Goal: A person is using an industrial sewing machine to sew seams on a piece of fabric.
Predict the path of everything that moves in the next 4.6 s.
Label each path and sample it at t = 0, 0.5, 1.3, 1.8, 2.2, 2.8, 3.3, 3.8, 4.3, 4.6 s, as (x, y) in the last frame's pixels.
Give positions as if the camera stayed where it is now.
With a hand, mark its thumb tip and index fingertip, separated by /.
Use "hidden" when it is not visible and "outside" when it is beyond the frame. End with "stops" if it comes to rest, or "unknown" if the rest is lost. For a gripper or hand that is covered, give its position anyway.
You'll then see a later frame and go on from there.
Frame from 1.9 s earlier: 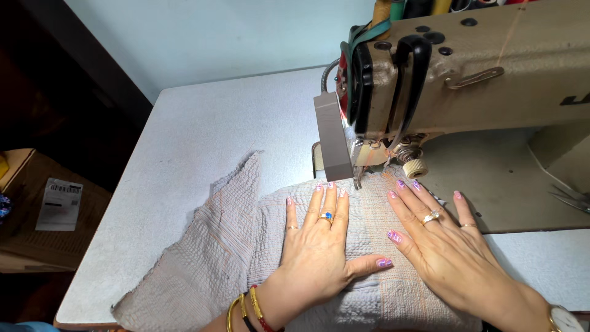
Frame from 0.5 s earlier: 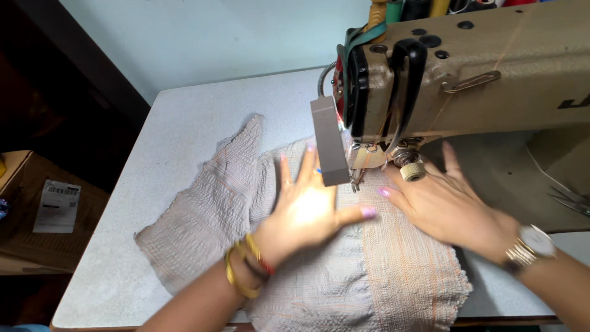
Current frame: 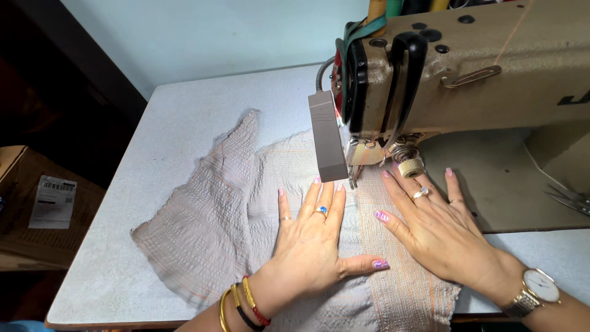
grey crinkled fabric with orange stitching: (281, 226) (278, 212) (280, 190) (276, 175) (284, 170) (285, 148) (286, 132) (284, 120) (279, 112) (279, 108)
left hand: (384, 265)/(339, 187) (380, 241)/(338, 161) (371, 210)/(364, 152) (353, 212)/(348, 169) (345, 216)/(344, 181) (340, 192)/(346, 161) (338, 171)/(345, 145) (338, 157)/(344, 135) (335, 148)/(331, 125) (333, 148)/(328, 130)
right hand: (384, 221)/(384, 176) (381, 202)/(384, 164) (378, 170)/(376, 157) (376, 189)/(374, 168) (377, 205)/(374, 168) (373, 184)/(377, 175) (362, 170)/(368, 154) (359, 146)/(363, 131) (376, 140)/(376, 137) (392, 148)/(393, 156)

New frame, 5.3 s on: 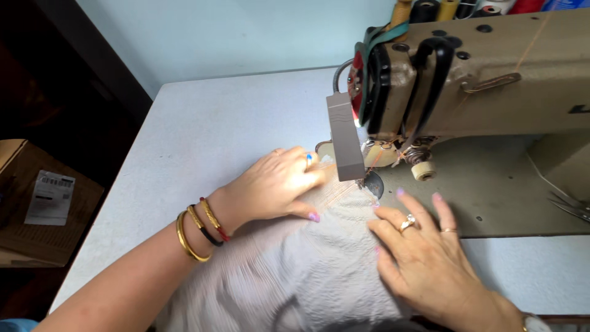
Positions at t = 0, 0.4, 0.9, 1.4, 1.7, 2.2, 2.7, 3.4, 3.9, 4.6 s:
grey crinkled fabric with orange stitching: (318, 267) (350, 278) (385, 289) (394, 286) (405, 279) (412, 261) (415, 243) (410, 254) (413, 244) (416, 224)
left hand: (321, 222)/(311, 184) (353, 250)/(354, 197) (374, 253)/(355, 197) (378, 246)/(356, 193) (377, 233)/(353, 184) (371, 210)/(342, 187) (370, 197)/(331, 150) (375, 238)/(346, 188) (376, 217)/(346, 170) (376, 189)/(346, 146)
right hand: (380, 253)/(371, 226) (374, 247)/(384, 197) (387, 248)/(381, 199) (390, 238)/(382, 191) (392, 226)/(381, 181) (390, 200)/(377, 165) (388, 179)/(377, 162) (385, 224)/(378, 185) (382, 201)/(377, 171) (370, 165)/(371, 168)

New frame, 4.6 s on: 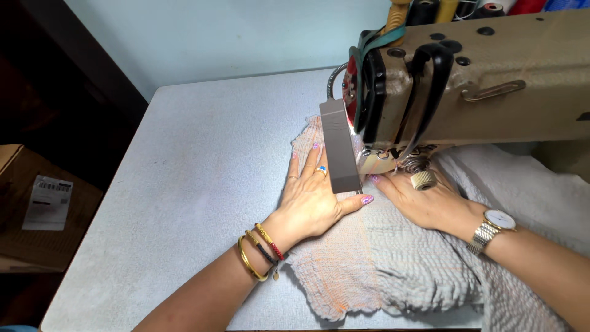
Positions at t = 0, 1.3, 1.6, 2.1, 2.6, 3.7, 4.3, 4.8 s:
grey crinkled fabric with orange stitching: (415, 232) (422, 211) (421, 199) (407, 185) (397, 179) (389, 174) (279, 157) (304, 258)
left hand: (373, 196)/(342, 151) (366, 252)/(340, 185) (364, 235)/(341, 164) (368, 214)/(340, 152) (367, 200)/(340, 142) (344, 137)/(346, 106) (297, 180)/(279, 179) (338, 295)/(346, 210)
right hand: (367, 171)/(368, 173) (381, 199)/(378, 170) (379, 188)/(379, 173) (393, 181)/(385, 178) (424, 171)/(418, 171) (484, 175)/(478, 176) (423, 186)/(419, 188) (400, 213)/(438, 185)

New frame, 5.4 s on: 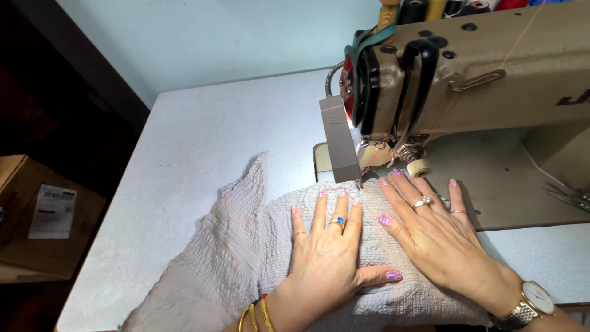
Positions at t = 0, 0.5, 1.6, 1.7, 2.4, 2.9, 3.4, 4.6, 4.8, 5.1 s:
grey crinkled fabric with orange stitching: (281, 258) (286, 253) (309, 240) (308, 235) (288, 216) (289, 213) (290, 199) (291, 170) (291, 166) (291, 153)
left hand: (401, 280)/(356, 202) (397, 267)/(348, 195) (376, 214)/(351, 154) (378, 207)/(347, 153) (376, 230)/(345, 192) (384, 243)/(353, 185) (384, 224)/(357, 169) (365, 229)/(358, 177) (364, 234)/(357, 174) (359, 222)/(358, 168)
right hand: (388, 224)/(383, 184) (385, 218)/(379, 178) (379, 174)/(367, 157) (374, 171)/(364, 153) (383, 176)/(390, 179) (387, 200)/(381, 168) (384, 184)/(384, 173) (388, 201)/(380, 167) (385, 197)/(381, 166) (383, 181)/(380, 169)

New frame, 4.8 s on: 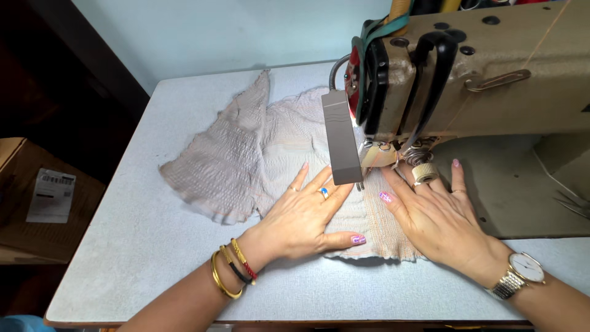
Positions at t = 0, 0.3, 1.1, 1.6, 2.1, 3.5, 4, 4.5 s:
grey crinkled fabric with orange stitching: (290, 164) (291, 150) (293, 126) (288, 115) (287, 109) (373, 267) (392, 273) (406, 272)
left hand: (362, 240)/(359, 176) (358, 227)/(360, 169) (354, 198)/(359, 147) (349, 182)/(354, 135) (334, 138)/(333, 117) (365, 286)/(352, 196) (388, 281)/(351, 192) (388, 256)/(355, 172)
right hand: (387, 201)/(384, 167) (386, 184)/(383, 171) (383, 166)/(381, 160) (383, 146)/(383, 146) (392, 147)/(396, 154) (428, 259)/(405, 225) (448, 249)/(413, 213) (451, 231)/(412, 198)

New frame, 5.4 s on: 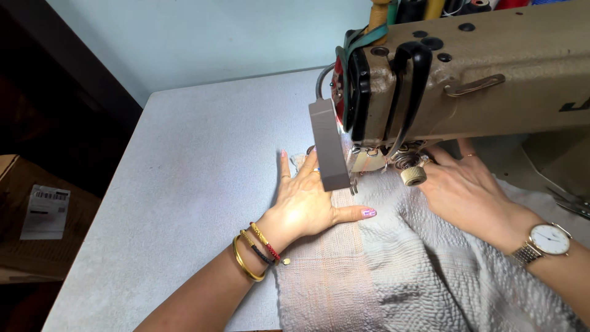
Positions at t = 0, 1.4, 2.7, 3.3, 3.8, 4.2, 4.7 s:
grey crinkled fabric with orange stitching: (406, 249) (409, 242) (415, 220) (415, 212) (412, 198) (403, 186) (392, 178)
left hand: (373, 215)/(353, 144) (375, 240)/(339, 176) (383, 208)/(351, 134) (368, 257)/(341, 189) (364, 240)/(344, 177) (357, 223)/(347, 162) (364, 205)/(349, 152)
right hand: (429, 189)/(389, 171) (379, 216)/(371, 181) (375, 178)/(380, 173) (385, 224)/(374, 184) (380, 207)/(372, 171) (377, 191)/(371, 166) (368, 167)/(378, 168)

